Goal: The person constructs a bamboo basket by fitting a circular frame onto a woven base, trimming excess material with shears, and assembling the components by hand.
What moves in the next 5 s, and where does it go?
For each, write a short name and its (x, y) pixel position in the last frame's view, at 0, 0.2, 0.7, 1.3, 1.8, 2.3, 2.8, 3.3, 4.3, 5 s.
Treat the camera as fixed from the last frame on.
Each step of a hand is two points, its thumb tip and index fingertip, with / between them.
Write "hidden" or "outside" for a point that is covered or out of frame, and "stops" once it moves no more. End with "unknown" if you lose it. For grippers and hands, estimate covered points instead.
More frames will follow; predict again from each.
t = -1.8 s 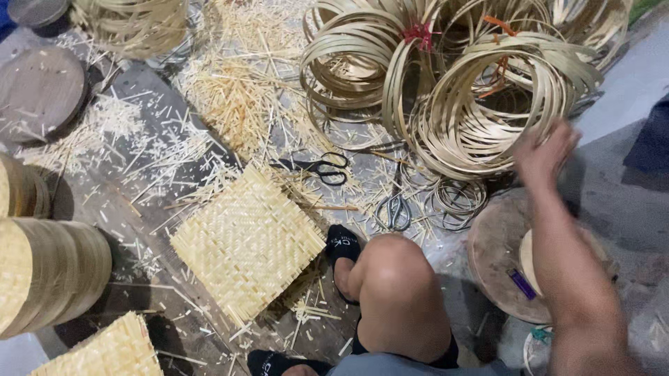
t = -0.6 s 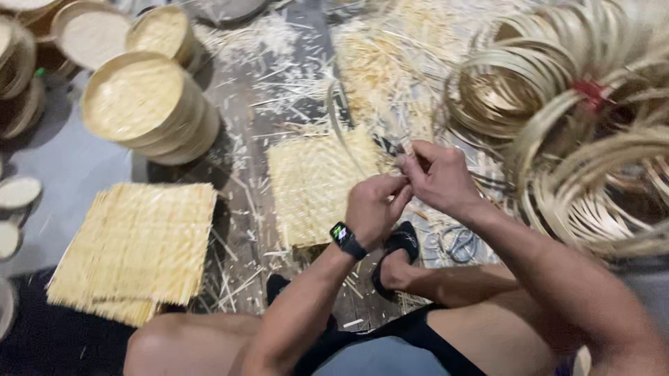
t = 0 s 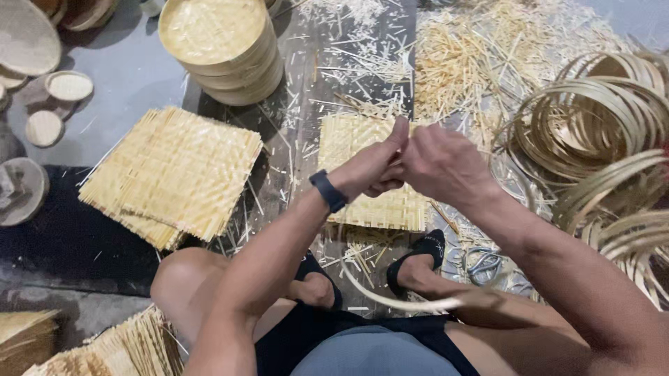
bamboo hoop: (431, 235) (434, 237) (399, 125) (412, 140) (405, 125) (387, 115) (393, 154) (384, 149) (358, 167) (358, 167)
left hand: (387, 118)/(388, 173) (379, 121)/(377, 171) (318, 125)/(329, 121) (319, 124)/(340, 139) (301, 138)/(314, 162) (288, 143)/(306, 166) (305, 128)/(304, 146) (302, 131)/(308, 144) (308, 177)/(303, 173) (310, 181)/(306, 178)
right hand: (391, 163)/(421, 157) (387, 163)/(416, 163) (496, 114)/(477, 123) (498, 118)/(483, 139) (498, 153)/(480, 165) (474, 153)/(460, 170) (490, 127)/(483, 154) (467, 141)/(444, 151) (405, 171)/(409, 164) (404, 166)/(410, 166)

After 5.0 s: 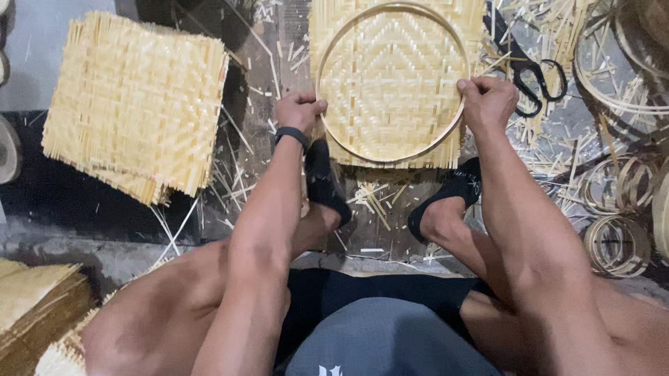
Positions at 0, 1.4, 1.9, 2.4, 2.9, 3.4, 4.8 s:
bamboo hoop: (392, 84) (408, 90) (404, 87) (404, 95) (403, 99) (400, 99) (396, 109)
woven bamboo mat: (394, 81) (406, 86) (402, 83) (404, 96) (403, 100) (399, 100) (396, 109)
left hand: (323, 105)/(318, 99) (398, 17)/(394, 9) (394, 16)/(394, 7) (403, 24)/(387, 46) (404, 26)/(383, 51) (327, 47)/(323, 76) (292, 91)/(296, 96)
right hand: (464, 83)/(473, 82) (362, 168)/(369, 124) (368, 154)/(374, 112) (426, 28)/(423, 34) (461, 51)/(451, 69) (364, 20)/(371, 33) (530, 116)/(540, 110)

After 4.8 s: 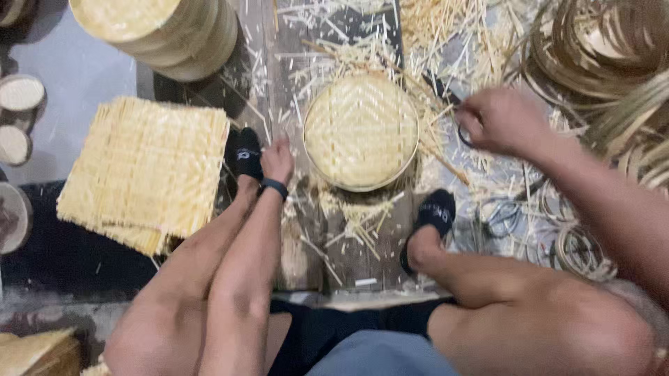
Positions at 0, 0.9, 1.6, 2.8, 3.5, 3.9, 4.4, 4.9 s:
bamboo hoop: (361, 133) (382, 134) (380, 135) (369, 142) stops
woven bamboo mat: (361, 133) (382, 132) (380, 133) (369, 142) stops
round wooden mold: hidden (379, 141) (376, 144) (365, 149) stops
large black shears: (447, 96) (447, 96) (447, 96) (454, 159) (418, 130) (414, 122) (419, 123) (425, 122)
left hand: (281, 137)/(287, 143) (306, 116)/(331, 122) (354, 159)/(341, 128) (398, 155)/(380, 121) (398, 163)/(381, 125) (397, 169)/(387, 130) (380, 181)/(393, 143) (385, 189)/(394, 155)
right hand: (461, 120)/(470, 116) (442, 125)/(426, 135) (390, 144)/(386, 109) (457, 181)/(472, 176) (430, 149)/(450, 138) (428, 141)/(446, 133) (437, 147)/(451, 141) (435, 144)/(452, 142)

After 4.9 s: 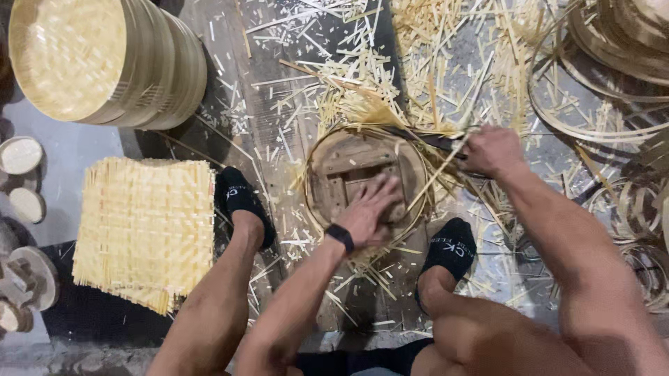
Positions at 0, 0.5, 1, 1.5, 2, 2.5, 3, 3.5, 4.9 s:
large black shears: (439, 142) (443, 146) (453, 146) (451, 145) (449, 149) (446, 150) (437, 151) (435, 153) (434, 128)
left hand: (391, 233)/(400, 191) (401, 220)/(385, 182) (381, 235)/(389, 194) (386, 231)/(383, 185) (399, 220)/(382, 169) (382, 240)/(396, 189) (402, 213)/(368, 176) (402, 225)/(377, 182) (366, 247)/(388, 203)
right hand: (455, 164)/(478, 158) (462, 152)/(480, 155) (474, 166)/(492, 156) (474, 159)/(491, 158) (455, 174)/(484, 164) (470, 157)/(483, 153) (453, 171)/(475, 155) (461, 156)/(474, 157) (456, 151)/(472, 147)

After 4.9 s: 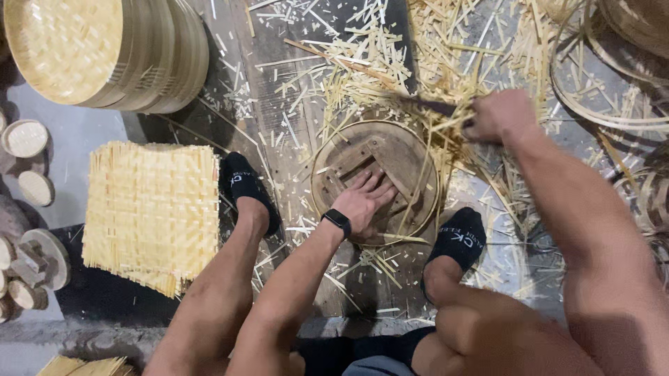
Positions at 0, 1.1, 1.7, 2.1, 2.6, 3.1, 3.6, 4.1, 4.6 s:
bamboo hoop: (375, 183) (384, 179) (391, 184) (380, 186) (371, 185) (380, 159) (380, 160) (395, 183) (320, 137)
woven bamboo mat: hidden hidden hidden hidden hidden hidden hidden (391, 167) (321, 132)
round wooden mold: (375, 183) (378, 185) (386, 188) (376, 187) (379, 179) (386, 151) (383, 152) (415, 160) (433, 160)
large black shears: (447, 109) (492, 114) (501, 116) stops
left hand: (371, 231)/(395, 187) (364, 120)/(364, 115) (404, 128)/(390, 130) (320, 154)/(319, 154) (322, 191)/(324, 194) (358, 210)/(351, 207) (356, 207)/(353, 207) (369, 201)/(352, 171) (234, 113)/(251, 141)
right hand: (469, 133)/(486, 129) (490, 154)/(512, 144) (435, 178)/(438, 182) (431, 196)/(435, 196) (431, 199)/(438, 197) (440, 181)/(443, 180) (439, 176)/(443, 182) (413, 155)/(395, 135) (479, 156)/(444, 147)

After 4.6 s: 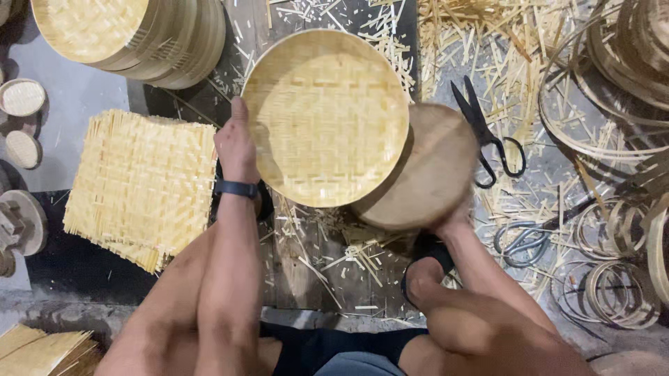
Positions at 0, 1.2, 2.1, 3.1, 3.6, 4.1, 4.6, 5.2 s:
bamboo hoop: (325, 118) outside outside (87, 64) stops
woven bamboo mat: (325, 118) outside outside (78, 64) stops
round wooden mold: (420, 169) (355, 149) stops
woven bamboo mat: (143, 185) (143, 185) (143, 185) (146, 186) (98, 169) (75, 183) (380, 168) (378, 150)
left hand: (239, 102)/(251, 133) (236, 89)/(237, 84) (130, 57)/(133, 37) (226, 213)/(182, 190) (89, 218)/(89, 210) (55, 208)/(51, 209) (355, 246)/(358, 237) (319, 159)/(307, 157)
right hand: (462, 169)/(431, 160) (421, 210)/(427, 217) (421, 210)/(429, 216) (424, 207)/(433, 214) (429, 209)/(436, 215) (433, 207)/(437, 209) (451, 175)/(450, 178) (436, 165)/(454, 159)

